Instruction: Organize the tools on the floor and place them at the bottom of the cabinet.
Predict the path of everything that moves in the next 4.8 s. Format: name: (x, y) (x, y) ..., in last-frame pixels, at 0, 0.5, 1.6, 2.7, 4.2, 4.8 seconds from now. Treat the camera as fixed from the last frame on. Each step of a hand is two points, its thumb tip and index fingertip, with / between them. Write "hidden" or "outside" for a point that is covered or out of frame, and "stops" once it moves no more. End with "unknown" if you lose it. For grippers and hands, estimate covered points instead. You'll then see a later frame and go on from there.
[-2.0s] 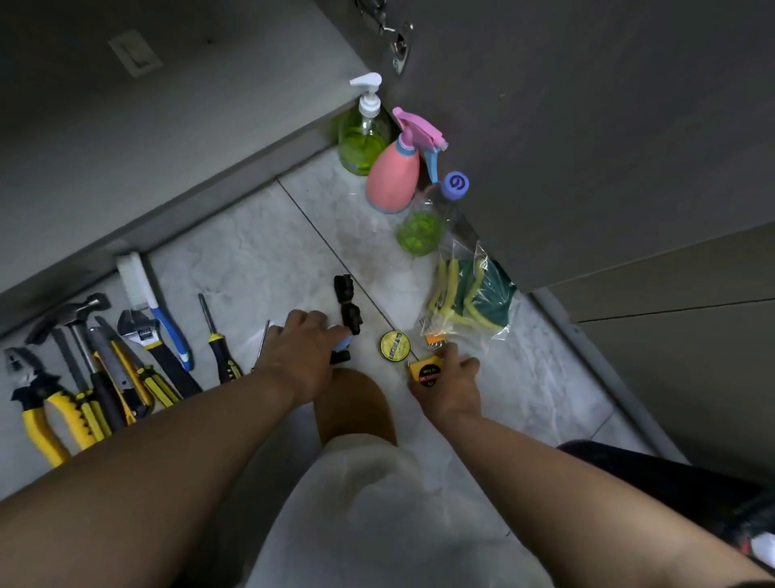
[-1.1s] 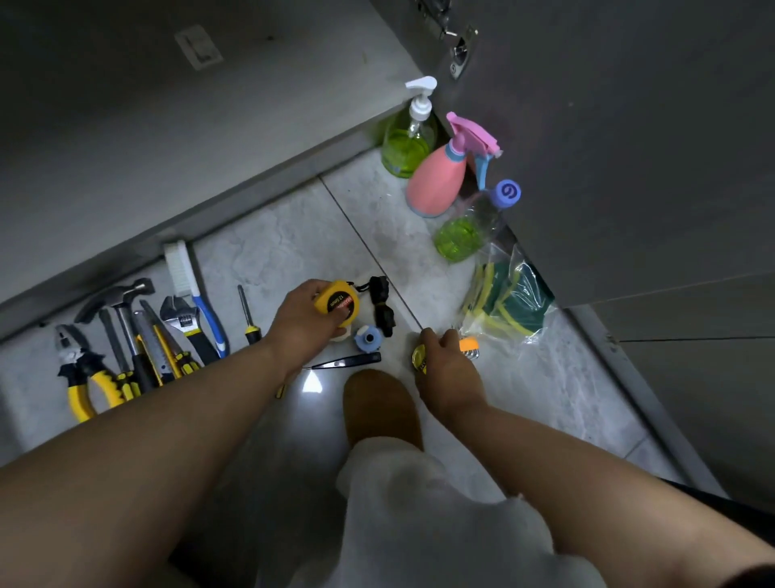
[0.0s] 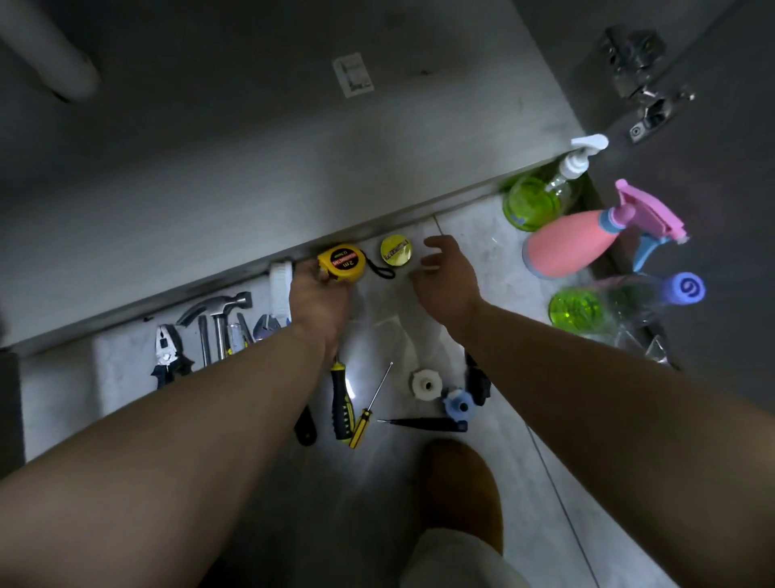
yellow-labelled tape roll: (396, 251) (396, 251) (396, 251) (396, 251) (396, 251) (436, 272)
black plastic fitting: (477, 379) (479, 370) (455, 279) (455, 279) (461, 278) (476, 226)
blue round plastic fitting: (459, 405) (459, 405) (459, 405) (412, 365) (407, 370) (407, 370)
hex key set in orange holder: (571, 439) (571, 439) (571, 439) (457, 358) (441, 367) (441, 367)
left hand: (347, 281)/(338, 263) (456, 413)/(465, 374) (436, 415)/(465, 366) (414, 372)/(412, 351) (400, 302)/(411, 252) (418, 316)/(439, 293)
right hand: (419, 273)/(425, 245) (487, 391)/(506, 387) (496, 415)/(497, 395) (466, 425)/(452, 381) (467, 304)/(455, 285) (442, 309)/(432, 271)

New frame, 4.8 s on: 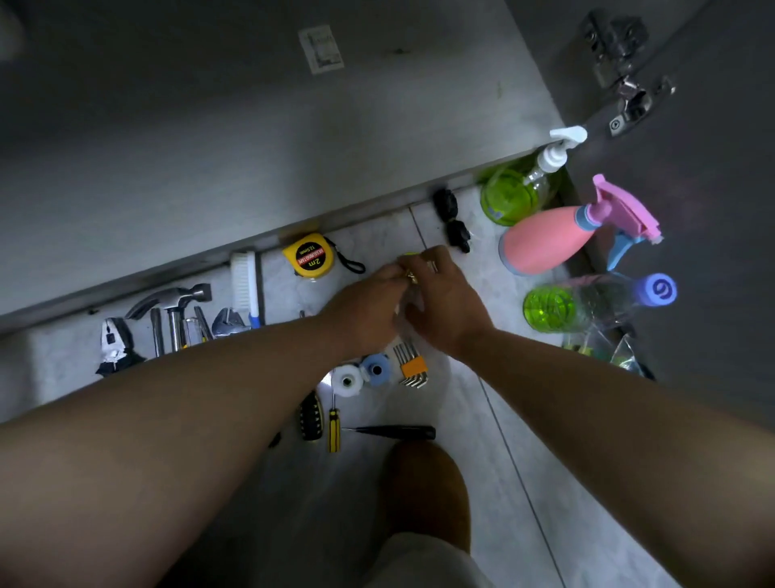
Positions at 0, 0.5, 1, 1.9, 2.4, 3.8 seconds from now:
yellow-labelled tape roll: (409, 267) (424, 283) (486, 288) (480, 285) stops
blue round plastic fitting: (375, 370) (375, 370) (375, 370) (375, 370) (375, 370) (380, 299)
blue and white brush: (247, 295) (247, 295) (239, 296) (364, 310) (539, 363) (493, 330)
left hand: (389, 313)/(412, 289) (313, 348)/(328, 321) (246, 346)/(263, 291) (317, 363)/(324, 326) (429, 364)/(424, 348) (356, 382)/(349, 362)
right hand: (415, 306)/(405, 265) (427, 296)/(422, 270) (433, 315)/(438, 282) (371, 362)/(369, 344) (523, 410)/(544, 380) (386, 297)/(386, 290)

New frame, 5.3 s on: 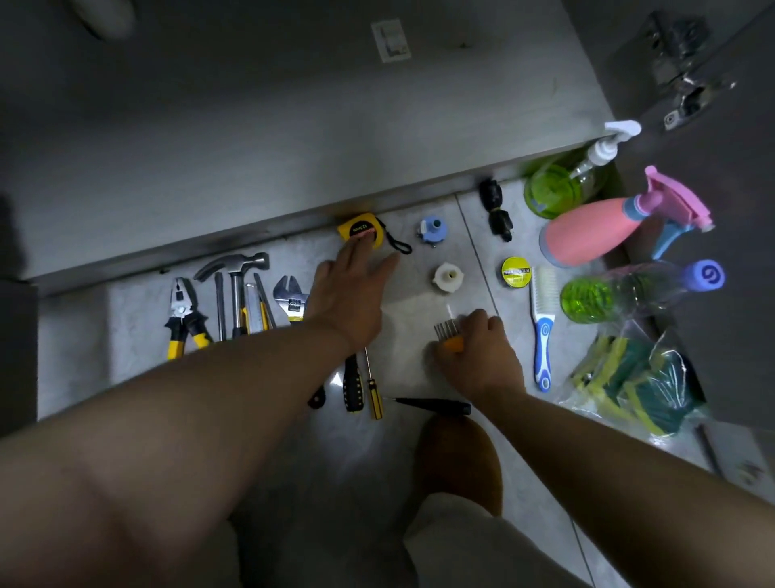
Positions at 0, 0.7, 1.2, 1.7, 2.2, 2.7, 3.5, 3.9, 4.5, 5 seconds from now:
yellow tape measure: (361, 230) (304, 244) stops
blue round plastic fitting: (432, 229) (432, 229) (432, 229) (432, 229) (432, 229) (432, 226) (458, 214) stops
white round plastic fitting: (448, 278) (448, 278) (448, 278) (444, 277) (461, 267) (468, 269) (480, 273) stops
hex key set in orange holder: (451, 339) (370, 274) (357, 240) (361, 239) (369, 234) stops
black tester pen: (434, 405) (434, 405) (434, 405) (434, 405) (434, 405) (434, 405) (424, 403) (427, 341) (445, 299) (445, 299)
black-and-yellow grip screwdriver: (352, 379) (352, 379) (352, 379) (352, 379) (352, 379) (352, 379) (352, 379) (351, 343) (344, 339) (340, 336)
left hand: (369, 307)/(391, 246) (301, 313)/(322, 244) (305, 318)/(322, 246) (354, 324)/(378, 265) (362, 302)/(358, 254) (362, 313)/(360, 256) (374, 363)/(366, 324) (379, 395)/(364, 337) (356, 361)/(354, 338) (171, 334)/(176, 329)
right hand: (434, 344)/(462, 326) (390, 279)/(381, 261) (376, 307)/(370, 247) (446, 318)/(448, 270) (472, 284)/(462, 258) (432, 271)/(419, 232) (429, 415)/(437, 386) (428, 346)/(438, 335) (390, 339)/(394, 332) (297, 336)/(320, 327)

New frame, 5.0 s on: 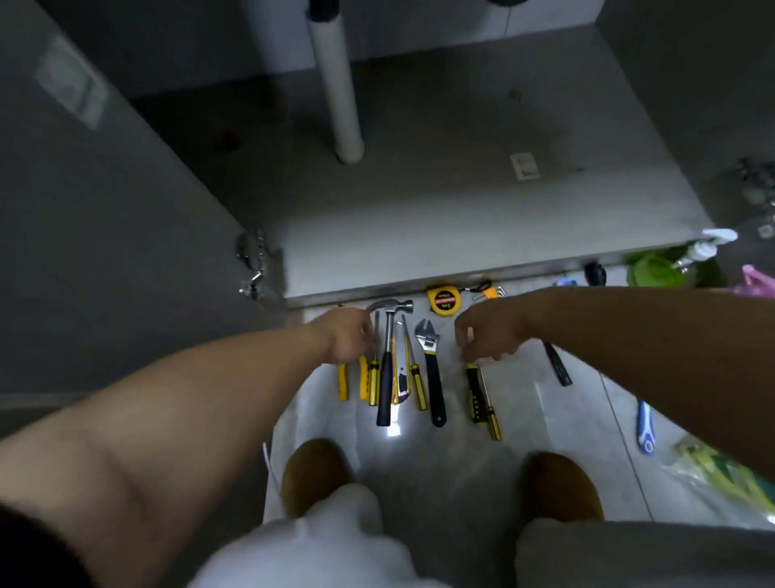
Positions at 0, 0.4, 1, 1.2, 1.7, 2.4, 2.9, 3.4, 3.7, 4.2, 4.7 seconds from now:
claw hammer: (387, 358) (387, 358) (389, 353) (400, 342) (460, 312) (327, 344) (329, 365) (332, 355) (343, 358) (352, 357) (315, 362)
adjustable wrench: (432, 369) (432, 369) (432, 369) (432, 369) (432, 369) (432, 369) (430, 365) (435, 375) (431, 362) (381, 359) (351, 364)
yellow-handled pliers: (352, 370) (349, 342) stops
left hand: (368, 343)/(365, 342) (382, 379)/(378, 365) (402, 370)/(389, 379) (409, 351)/(402, 354) (467, 329)/(461, 339) (317, 365)/(304, 366) (322, 394)/(322, 400) (333, 384)/(325, 367) (350, 380)/(348, 370) (354, 380)/(351, 370) (316, 378)/(303, 367)
right hand: (458, 355)/(468, 354) (427, 391)/(431, 390) (417, 375)/(418, 380) (429, 372)/(430, 382) (506, 374)/(501, 380) (446, 400)/(449, 408) (436, 391)/(448, 375) (437, 396)/(436, 393) (431, 378)/(427, 379) (381, 377)/(377, 379) (360, 395)/(359, 372)

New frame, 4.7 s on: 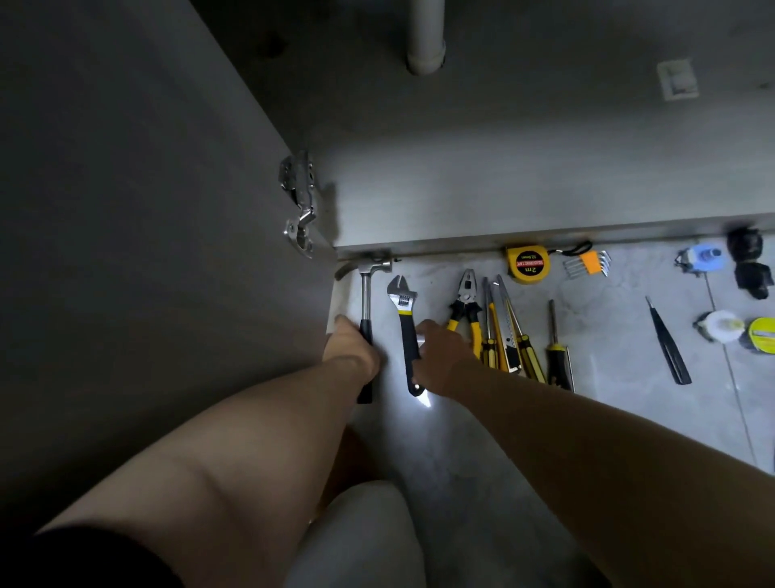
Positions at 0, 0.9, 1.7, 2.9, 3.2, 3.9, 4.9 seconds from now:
adjustable wrench: (408, 331) (388, 312) (391, 307) (394, 322) stops
yellow-handled pliers: (465, 312) (443, 325) (427, 326) stops
yellow utility knife: (500, 330) (500, 330) (500, 330) (555, 322) (596, 336) (616, 359) (616, 359)
black-and-yellow grip screwdriver: (557, 349) (557, 349) (557, 349) (557, 349) (557, 349) (557, 349) (463, 341)
yellow striped screwdriver: (488, 327) (488, 327) (488, 327) (523, 344) (519, 347) (510, 348) (523, 352)
left hand: (365, 344)/(350, 329) (407, 362)/(400, 320) (394, 352)/(400, 324) (486, 386)/(499, 343) (477, 384)/(496, 342) (477, 386)/(493, 346) (464, 360)/(450, 328)
right hand: (417, 369)/(417, 342) (442, 385)/(429, 336) (425, 381)/(409, 333) (562, 341)/(574, 350) (600, 362)/(608, 376) (545, 386)/(570, 377) (499, 390)/(494, 359)

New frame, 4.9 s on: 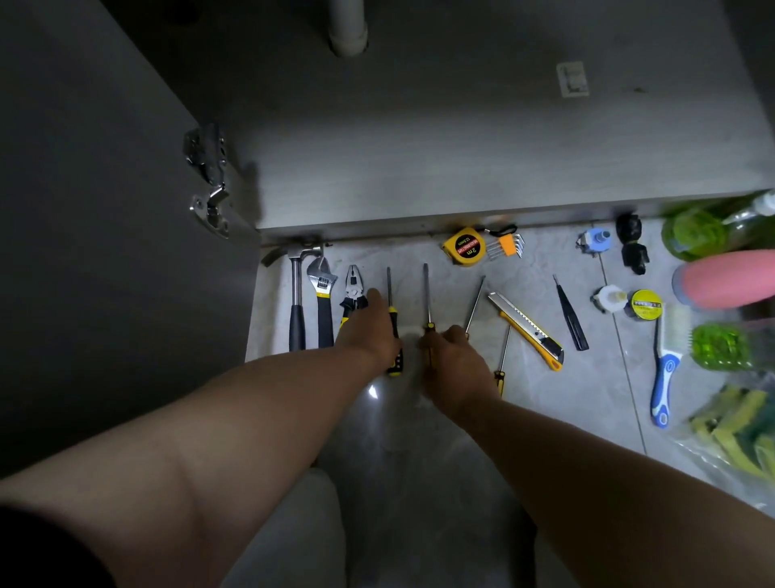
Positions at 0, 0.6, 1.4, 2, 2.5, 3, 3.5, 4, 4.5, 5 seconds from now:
yellow tape measure: (465, 245) (465, 245) (465, 245) (465, 245) (465, 245) (465, 245) (465, 245) (460, 248) (543, 296) hidden
yellow utility knife: (527, 331) (527, 331) (527, 331) (527, 331) (528, 330) (513, 320) (484, 332) stops
black-and-yellow grip screwdriver: (392, 321) (388, 313) (387, 310) (387, 301) stops
yellow striped screwdriver: (429, 319) (417, 312) (423, 291) stops
yellow striped screwdriver: (471, 318) (471, 318) (437, 310) stops
small yellow screwdriver: (501, 365) (501, 365) (501, 365) (471, 333) (458, 323) stops
left hand: (394, 340)/(380, 309) (390, 367)/(398, 320) (383, 367)/(397, 319) (409, 361)/(447, 317) (410, 359)/(447, 318) (410, 358)/(447, 319) (421, 345)/(448, 316) (422, 350)/(453, 311) (421, 341)/(452, 311) (445, 364)/(452, 314)
right hand: (427, 366)/(423, 337) (426, 354)/(430, 319) (433, 356)/(436, 321) (468, 364)/(477, 345) (463, 344)/(480, 327) (513, 345)/(526, 332) (478, 296)/(498, 274) (468, 271)/(461, 231) (541, 319)/(541, 280) (501, 346)/(519, 324)

